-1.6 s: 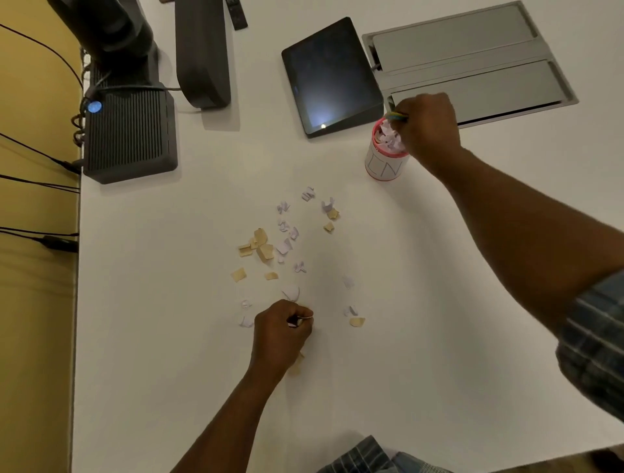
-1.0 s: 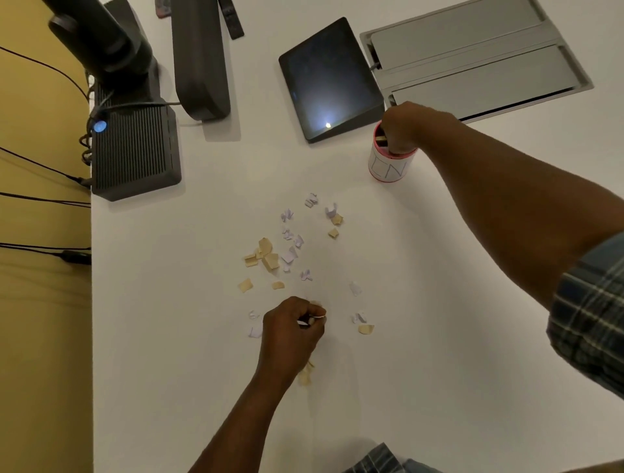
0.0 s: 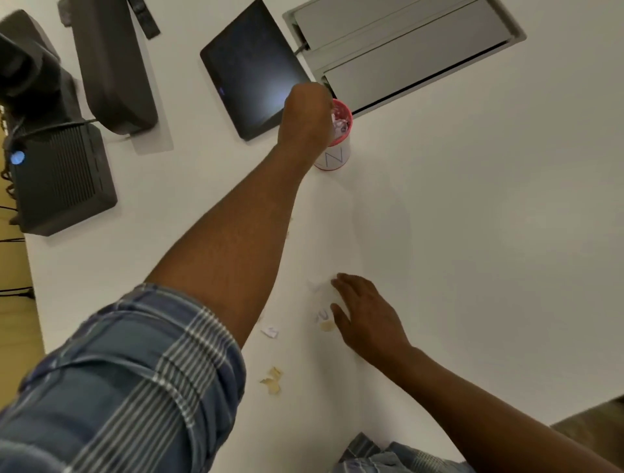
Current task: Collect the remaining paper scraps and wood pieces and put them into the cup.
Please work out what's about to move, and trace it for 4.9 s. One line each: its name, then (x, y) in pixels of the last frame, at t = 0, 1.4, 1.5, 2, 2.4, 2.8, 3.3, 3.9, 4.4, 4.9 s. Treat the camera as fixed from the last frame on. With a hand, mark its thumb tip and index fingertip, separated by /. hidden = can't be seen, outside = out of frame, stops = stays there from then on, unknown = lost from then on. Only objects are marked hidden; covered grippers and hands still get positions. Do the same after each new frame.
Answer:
bunch of tan wood pieces: (211, 267) (211, 267) (211, 267) (223, 259) (245, 293) (268, 329) (279, 333) (285, 332) (286, 364) (278, 356)
pile of paper scraps and wood pieces: (238, 266) (238, 266) (238, 266) (242, 270) (264, 316) (280, 326) (289, 339) (291, 343) (293, 359) (306, 352)
left hand: (335, 115)/(323, 99) (186, 340)/(159, 329) (189, 327)/(162, 318) (229, 264)/(210, 247) (260, 324)/(260, 304) (206, 333)/(188, 325) (297, 379)/(271, 346) (292, 392)/(272, 358) (277, 385)/(283, 387) (276, 365)/(268, 348)
right hand: (333, 305)/(335, 279) (275, 219)/(284, 186) (266, 219)/(277, 183) (240, 242)/(226, 220) (281, 308)/(263, 300) (274, 228)/(276, 197) (292, 323)/(287, 305) (284, 349)/(281, 296) (302, 342)/(294, 340) (318, 306)/(316, 306)

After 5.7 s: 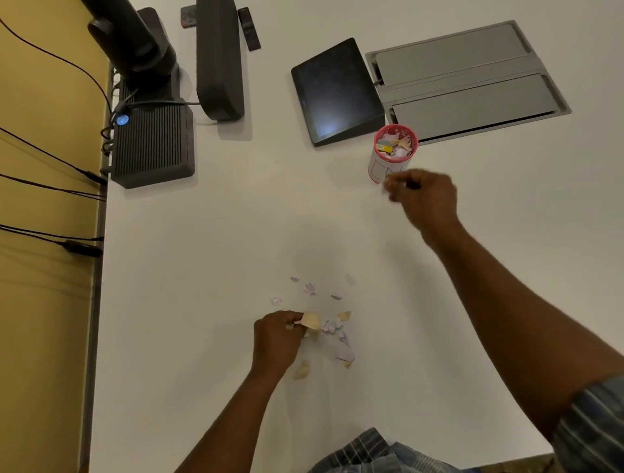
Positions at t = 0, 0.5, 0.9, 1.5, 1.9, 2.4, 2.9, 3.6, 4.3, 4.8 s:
white paper scrap: (386, 186) (387, 145) hidden hidden hidden hidden hidden hidden hidden hidden
bunch of tan wood pieces: (308, 321) (301, 324) (300, 313) (351, 185) (408, 128) (409, 146) (405, 147) stops
pile of paper scraps and wood pieces: (339, 338) (339, 338) (339, 338) (339, 338) (339, 338) (339, 338) (339, 338) (339, 338) (333, 335) (329, 306)
left hand: (306, 327)/(309, 316) (294, 330)/(299, 318) (296, 320)/(299, 308) (352, 197)/(352, 189) (400, 123)/(397, 117) (406, 147)/(405, 121) (397, 155)/(389, 128) (373, 151)/(373, 132) (329, 386)/(299, 342) (308, 317)/(266, 282)
right hand: (387, 182)/(386, 180) (386, 149)/(402, 132) (388, 150)/(397, 138) (376, 262)/(395, 233) (377, 274)/(393, 244) (376, 273)/(392, 244) (376, 273)/(392, 244) (380, 274)/(393, 244) (339, 388)/(352, 316) (328, 324)/(354, 269)

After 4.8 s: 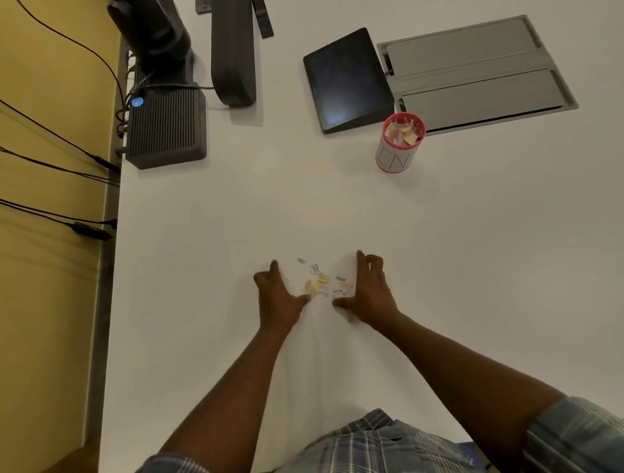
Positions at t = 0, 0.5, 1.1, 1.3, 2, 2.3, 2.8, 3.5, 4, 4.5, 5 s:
bunch of tan and white scraps: (323, 281) (323, 291) (349, 291) (374, 273) (410, 145) (400, 123) (394, 134) hidden hidden hidden hidden
bunch of white paper scraps: (315, 269) (314, 282) (309, 298) (307, 304) (333, 280) (328, 273) (333, 260) (390, 129) hidden hidden hidden
pile of paper scraps and wood pieces: (333, 288) (323, 293) (348, 306) (352, 305) (352, 305) (352, 305) (352, 305) (352, 305) (352, 305) (365, 306) (378, 306)
left hand: (313, 297)/(273, 262) (314, 279)/(314, 267) (311, 306)/(315, 305) (307, 307)/(306, 301) (332, 283)/(332, 276) (324, 275)/(325, 269) (330, 264)/(333, 255) (387, 131)/(384, 129) (410, 134)/(403, 110) (350, 156)/(355, 146) (328, 279)/(313, 252)
right hand: (332, 303)/(359, 253) (327, 294)/(321, 279) (359, 290)/(350, 287) (370, 279)/(371, 274) (403, 155)/(408, 152) (399, 123)/(406, 115) (397, 135)/(404, 120) (417, 199)/(408, 190) (366, 309)/(378, 268) (354, 314)/(344, 305) (363, 326)/(362, 328)

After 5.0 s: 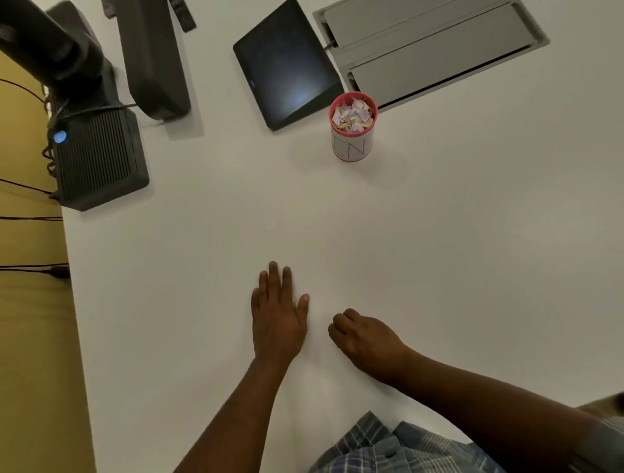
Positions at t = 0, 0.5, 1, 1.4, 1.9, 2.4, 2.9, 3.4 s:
pile of paper scraps and wood pieces: (361, 314) (376, 313) (374, 328) (369, 327) (383, 240) (359, 128) (346, 119) hidden
right hand: (349, 339)/(348, 342) (382, 291)/(379, 293) (364, 344)/(371, 302) (387, 357)/(371, 334) (383, 241)/(381, 236) (357, 133)/(359, 123) (351, 128)/(357, 107) (357, 129)/(355, 114)

